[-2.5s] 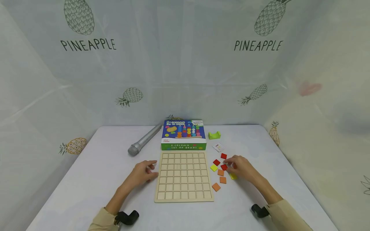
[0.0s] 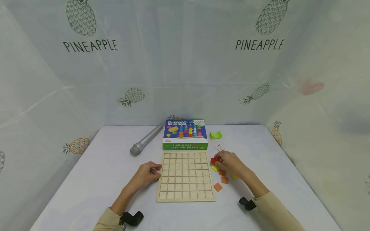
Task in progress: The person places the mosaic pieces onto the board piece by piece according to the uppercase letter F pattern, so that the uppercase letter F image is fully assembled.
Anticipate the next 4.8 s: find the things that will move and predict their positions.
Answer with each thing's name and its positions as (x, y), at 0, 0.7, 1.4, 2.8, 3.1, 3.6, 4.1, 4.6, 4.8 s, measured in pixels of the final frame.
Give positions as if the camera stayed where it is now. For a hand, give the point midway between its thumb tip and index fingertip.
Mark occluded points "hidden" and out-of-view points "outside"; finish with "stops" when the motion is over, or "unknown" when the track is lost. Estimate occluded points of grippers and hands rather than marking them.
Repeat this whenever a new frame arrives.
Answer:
red square tile: (213, 160) (199, 161) (191, 160) stops
right hand: (217, 164) (201, 163) (193, 162) (203, 160) (212, 161) (219, 163) stops

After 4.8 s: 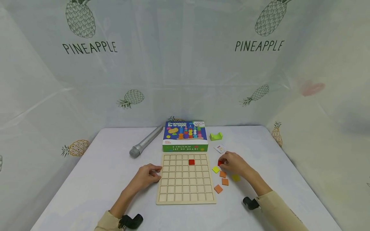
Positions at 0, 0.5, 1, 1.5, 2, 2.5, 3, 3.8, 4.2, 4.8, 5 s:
red square tile: (220, 163) (217, 162) (204, 162) (191, 163) (186, 162) stops
right hand: (221, 167) (218, 165) (204, 165) (190, 164) (185, 165) (184, 165) (184, 165) (202, 162) (222, 160) (229, 160) (229, 160)

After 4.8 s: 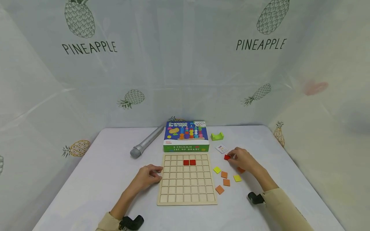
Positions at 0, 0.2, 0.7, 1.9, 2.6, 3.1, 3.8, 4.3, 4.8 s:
red square tile: (227, 157) (227, 157) (227, 157) (191, 162) (180, 162) stops
right hand: (231, 160) (231, 160) (230, 160) (194, 165) (181, 165) (181, 165) (190, 164) (220, 168) (241, 171)

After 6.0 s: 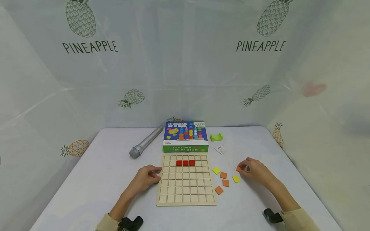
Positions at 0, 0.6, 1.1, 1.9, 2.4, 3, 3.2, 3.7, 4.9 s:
orange square tile: (239, 169) (224, 166) (204, 166) (181, 169) stops
right hand: (242, 173) (225, 170) (205, 169) (182, 172) (179, 172) (182, 171) (193, 171) (222, 176) (226, 178)

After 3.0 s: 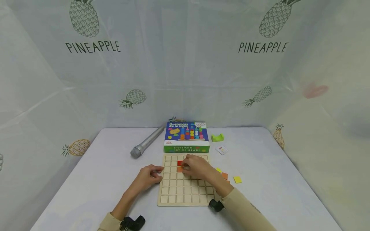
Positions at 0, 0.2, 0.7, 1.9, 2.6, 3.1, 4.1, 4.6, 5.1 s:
orange square tile: (224, 176) hidden hidden (225, 175) (210, 171) (192, 173) (180, 175) stops
right hand: (183, 171) (194, 172) (223, 177) (228, 179) (211, 175) (192, 177) (180, 179) (183, 177) (179, 181)

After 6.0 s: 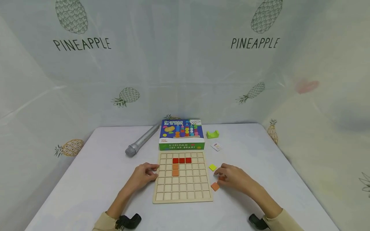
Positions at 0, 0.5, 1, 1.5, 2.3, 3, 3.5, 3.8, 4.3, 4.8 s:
orange square tile: (222, 179) (222, 179) (221, 179) (214, 177) (188, 179) (176, 179) stops

